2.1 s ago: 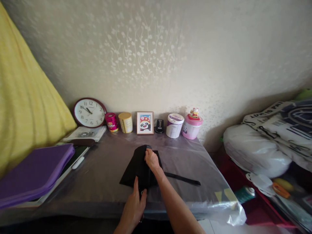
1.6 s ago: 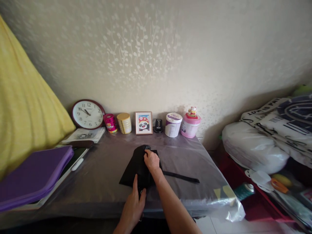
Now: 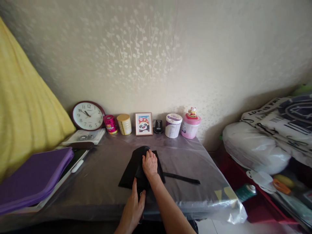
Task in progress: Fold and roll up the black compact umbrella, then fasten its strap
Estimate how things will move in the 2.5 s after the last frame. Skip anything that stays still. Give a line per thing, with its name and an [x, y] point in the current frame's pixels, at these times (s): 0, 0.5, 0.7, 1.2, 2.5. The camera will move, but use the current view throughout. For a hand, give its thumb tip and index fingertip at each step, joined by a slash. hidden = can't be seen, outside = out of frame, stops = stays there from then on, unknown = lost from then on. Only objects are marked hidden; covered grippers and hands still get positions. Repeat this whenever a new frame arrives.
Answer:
right hand: [144, 156]/[146, 151] [138, 157]/[142, 150] [135, 163]/[138, 155] [134, 175]/[133, 165] [154, 161]/[150, 158]

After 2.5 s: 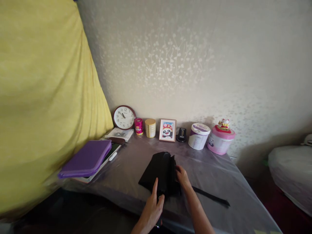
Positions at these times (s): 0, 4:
black compact umbrella: [161, 174] [172, 187]
left hand: [162, 193]/[155, 180] [180, 228]/[179, 221]
right hand: [176, 170]/[172, 166] [173, 179]/[178, 172]

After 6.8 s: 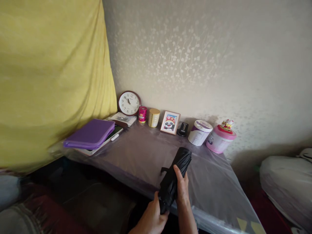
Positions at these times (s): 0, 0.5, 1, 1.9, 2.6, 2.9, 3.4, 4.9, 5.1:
black compact umbrella: [174, 178] [172, 178] [173, 178] [170, 169] [168, 168] [169, 168] [169, 168] [166, 166] [166, 165]
left hand: [167, 213]/[165, 199] [166, 213]/[164, 195] [172, 214]/[169, 198] [154, 191]/[158, 169] [151, 188]/[156, 168] [151, 189]/[157, 169] stops

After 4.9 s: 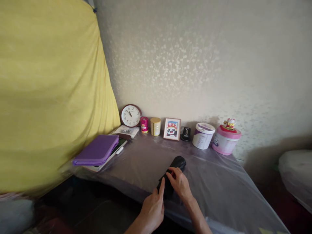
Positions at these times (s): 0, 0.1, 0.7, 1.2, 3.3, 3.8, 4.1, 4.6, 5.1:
black compact umbrella: [172, 175] [171, 174] [170, 175] [172, 176] hidden hidden [179, 166] [181, 174] [184, 178]
right hand: [169, 172]/[168, 169] [167, 173]/[167, 170] [170, 170]/[169, 172] [194, 175]/[193, 175] unknown

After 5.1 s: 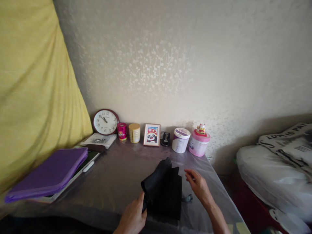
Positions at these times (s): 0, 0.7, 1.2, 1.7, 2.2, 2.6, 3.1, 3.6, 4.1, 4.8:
left hand: [145, 209]/[145, 190] [144, 212]/[144, 189] [142, 218]/[145, 192] [144, 214]/[147, 188] [142, 214]/[151, 190] [144, 212]/[152, 190] [145, 212]/[152, 190] [145, 212]/[152, 191] [144, 212]/[152, 191] [145, 212]/[147, 192]
right hand: [187, 175]/[184, 172] [161, 173]/[156, 167] [154, 167]/[151, 168] [153, 169]/[150, 170] [169, 162]/[166, 160] [167, 160]/[165, 161] [167, 160]/[165, 163] [164, 161]/[165, 163] [163, 157]/[164, 162] [162, 159]/[162, 160]

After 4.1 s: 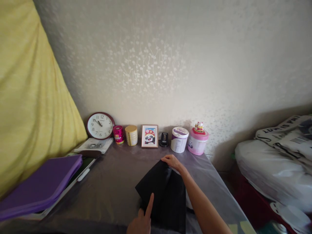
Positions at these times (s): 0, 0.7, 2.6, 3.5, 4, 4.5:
black compact umbrella: [161, 194] [161, 195] [160, 187] stops
left hand: [145, 219]/[152, 196] [146, 219]/[148, 197] [150, 212]/[144, 198] [148, 217]/[143, 199] [149, 215]/[149, 200] [147, 214]/[146, 194]
right hand: [162, 159]/[164, 164] [162, 160]/[162, 162] [170, 185]/[170, 179] [148, 180]/[150, 173] [142, 189]/[139, 188] [151, 187]/[147, 186]

